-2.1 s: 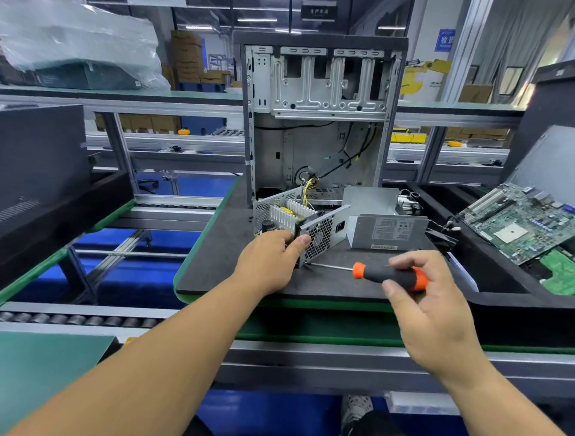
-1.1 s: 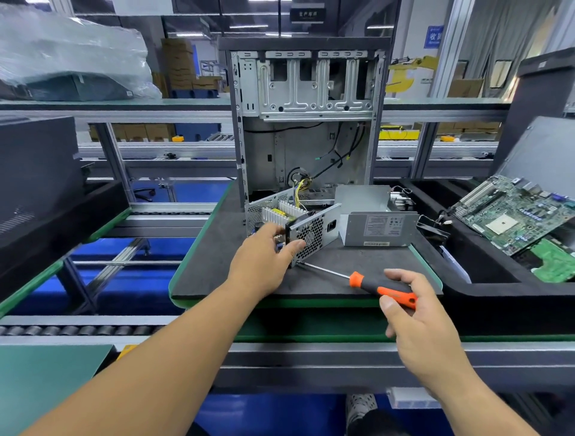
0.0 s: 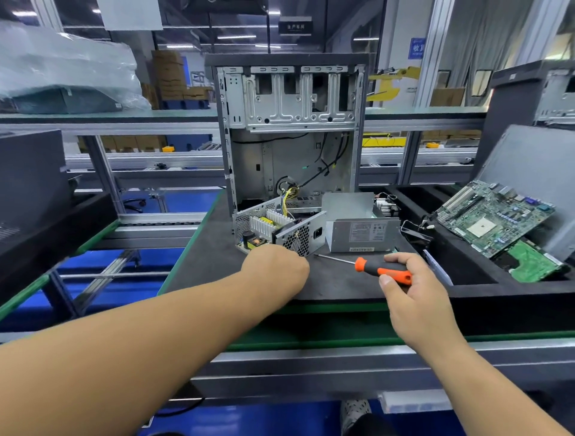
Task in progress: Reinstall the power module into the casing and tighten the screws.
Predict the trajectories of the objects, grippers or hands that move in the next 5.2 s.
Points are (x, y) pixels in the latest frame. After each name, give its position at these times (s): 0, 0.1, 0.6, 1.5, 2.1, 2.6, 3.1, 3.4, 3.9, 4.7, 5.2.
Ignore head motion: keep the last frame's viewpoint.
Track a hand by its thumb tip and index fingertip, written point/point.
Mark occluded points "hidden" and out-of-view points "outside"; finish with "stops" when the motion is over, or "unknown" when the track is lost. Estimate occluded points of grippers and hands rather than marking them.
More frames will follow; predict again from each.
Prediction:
open metal power supply module: (279, 230) (279, 230) (279, 230) (294, 247) stops
left hand: (280, 267)/(285, 269) (280, 266)/(287, 268) (289, 251)/(283, 245) (296, 215)/(292, 221) (295, 219)/(293, 226) (285, 224)/(312, 208) (301, 218)/(293, 230) (298, 216)/(294, 226) (297, 217)/(298, 220) (287, 222)/(314, 208) (291, 216)/(301, 208)
right hand: (383, 277)/(384, 262) (380, 274)/(382, 258) (381, 273)/(381, 259) (379, 272)/(387, 272) (379, 269)/(382, 250) (384, 263)/(380, 251) (379, 270)/(382, 250) (385, 260)/(380, 253) (380, 263)/(380, 245) (379, 270)/(382, 249) (377, 278)/(380, 254)

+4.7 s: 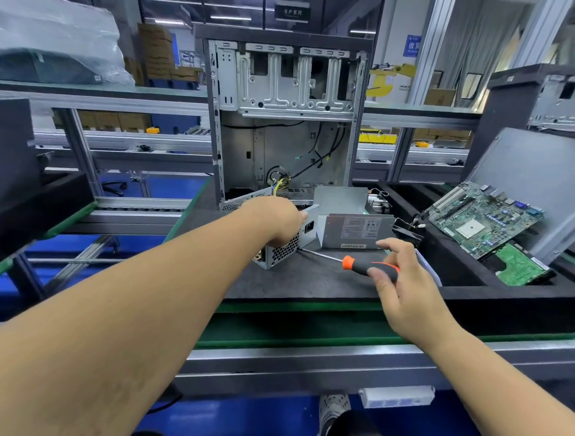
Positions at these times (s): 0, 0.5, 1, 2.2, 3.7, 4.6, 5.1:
orange and black screwdriver: (354, 264) (353, 262) (355, 262) (381, 261) (358, 265) (357, 259) (356, 258)
open metal power supply module: (284, 245) (284, 245) (284, 245) (268, 224) stops
left hand: (278, 214)/(307, 200) (283, 208)/(293, 200) (289, 210)/(284, 220) (311, 247)/(309, 251) (313, 276)/(313, 276) (314, 275)/(313, 273) (314, 270)/(312, 263)
right hand: (373, 269)/(377, 247) (370, 277)/(375, 252) (370, 278)/(375, 248) (396, 264)/(403, 257) (378, 265)/(365, 259) (381, 243)/(374, 250) (372, 258)/(379, 242)

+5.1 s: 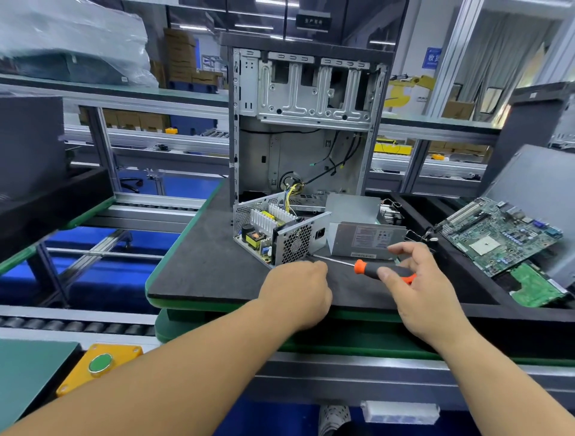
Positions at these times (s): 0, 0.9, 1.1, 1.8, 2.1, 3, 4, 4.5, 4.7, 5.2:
orange and black screwdriver: (367, 268) (389, 266) (396, 268) (368, 261) (369, 263) (368, 265) (377, 275) (379, 274) (375, 272) (380, 261)
open metal power supply module: (280, 231) (280, 231) (280, 231) (280, 231) (280, 231) (280, 231) (278, 244) (285, 241) stops
small black cooling fan: (289, 244) (289, 244) (289, 244) (289, 244) (289, 244) (289, 244) (303, 259) (314, 253) stops
left hand: (323, 277)/(321, 270) (312, 255)/(317, 259) (315, 251)/(320, 256) (207, 206)/(214, 202) (220, 214)/(231, 212) (210, 199)/(223, 196) (256, 236)/(262, 217) (263, 228)/(260, 191) (296, 205)/(299, 190) (292, 215)/(290, 222)
right hand: (383, 269)/(390, 254) (398, 276)/(404, 259) (412, 279)/(416, 264) (396, 268)/(396, 254) (401, 271)/(400, 259) (400, 272)/(399, 258) (405, 274)/(401, 262) (406, 274)/(402, 262) (400, 271)/(398, 261) (404, 277)/(395, 260)

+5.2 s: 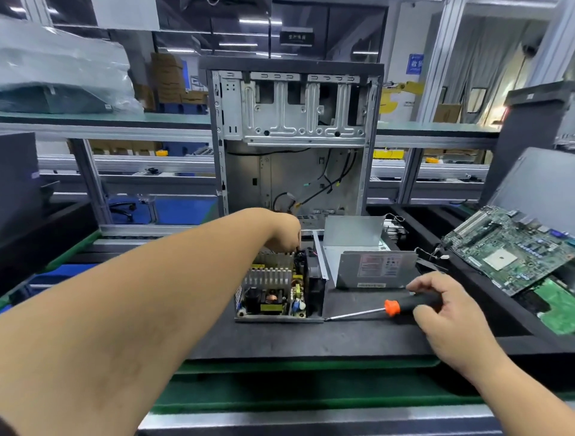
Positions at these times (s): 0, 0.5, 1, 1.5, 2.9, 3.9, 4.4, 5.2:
orange and black screwdriver: (397, 307) (341, 306) (341, 306) (341, 306) (341, 306) (388, 316) (385, 277) (244, 239)
small black cooling fan: (315, 289) (315, 289) (313, 276) (312, 276) hidden hidden hidden hidden
left hand: (289, 243)/(287, 250) (290, 249)/(291, 258) (295, 248)/(300, 248) (271, 223)/(287, 226) (259, 278)/(257, 246) (261, 283)/(257, 244) (272, 294)/(255, 240) (234, 259)/(247, 251)
right hand: (422, 312)/(409, 292) (357, 290)/(352, 269) (295, 287)/(286, 249) (290, 287)/(277, 244) (336, 208)/(375, 228) (402, 317)/(383, 300) (412, 263)/(399, 232) (260, 193)/(246, 183)

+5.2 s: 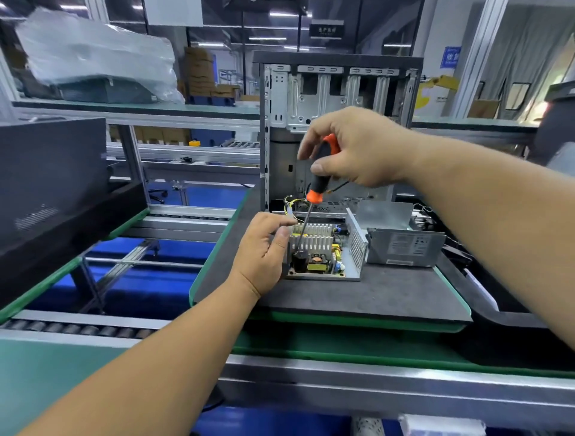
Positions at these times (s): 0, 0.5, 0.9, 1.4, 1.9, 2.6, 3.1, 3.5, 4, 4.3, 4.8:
orange and black screwdriver: (315, 192) (298, 215) (297, 218) (305, 220) (300, 220) (298, 221) (299, 218) (305, 218) (297, 218) stops
left hand: (283, 227)/(293, 222) (295, 239)/(304, 240) (294, 240)/(302, 240) (296, 239)/(302, 240) (300, 241)/(302, 241) (305, 233)/(303, 230) (304, 235)/(291, 236) (311, 236)/(293, 230) (309, 238)/(291, 231) (304, 237)/(295, 235) (309, 240)/(296, 234)
right hand: (314, 168)/(303, 159) (289, 195)/(279, 188) (289, 197)/(283, 191) (284, 181)/(303, 182) (287, 189)/(295, 193) (269, 187)/(289, 191) (268, 178)/(299, 187) (273, 184)/(298, 188) (276, 186)/(295, 180) (292, 194)/(284, 190) (284, 197)/(293, 184)

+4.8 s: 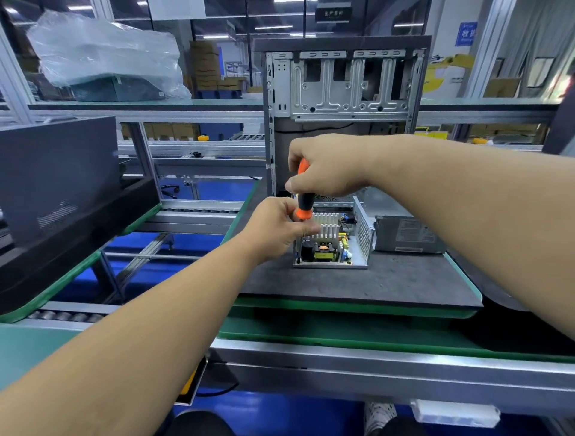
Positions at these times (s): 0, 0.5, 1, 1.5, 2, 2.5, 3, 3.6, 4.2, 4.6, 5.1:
orange and black screwdriver: (304, 209) (310, 199) (336, 155) (368, 178) (367, 197) (359, 206) (357, 206) (358, 206) (354, 205) (353, 208) (357, 209)
left hand: (315, 229)/(302, 224) (311, 229)/(298, 207) (320, 221)/(310, 226) (261, 219)/(258, 226) (279, 212)/(273, 215) (354, 232)/(350, 229) (358, 230)/(342, 231) (357, 229)/(357, 226) (372, 230)/(345, 222) (374, 233)/(349, 214) (363, 235)/(347, 231)
right hand: (288, 186)/(297, 173) (299, 171)/(311, 159) (334, 115)/(340, 107) (366, 145)/(370, 140) (361, 166)/(367, 161) (350, 175)/(357, 169) (348, 177)/(357, 170) (335, 163)/(377, 175) (323, 169)/(340, 172) (320, 168)/(347, 178) (325, 175)/(343, 176)

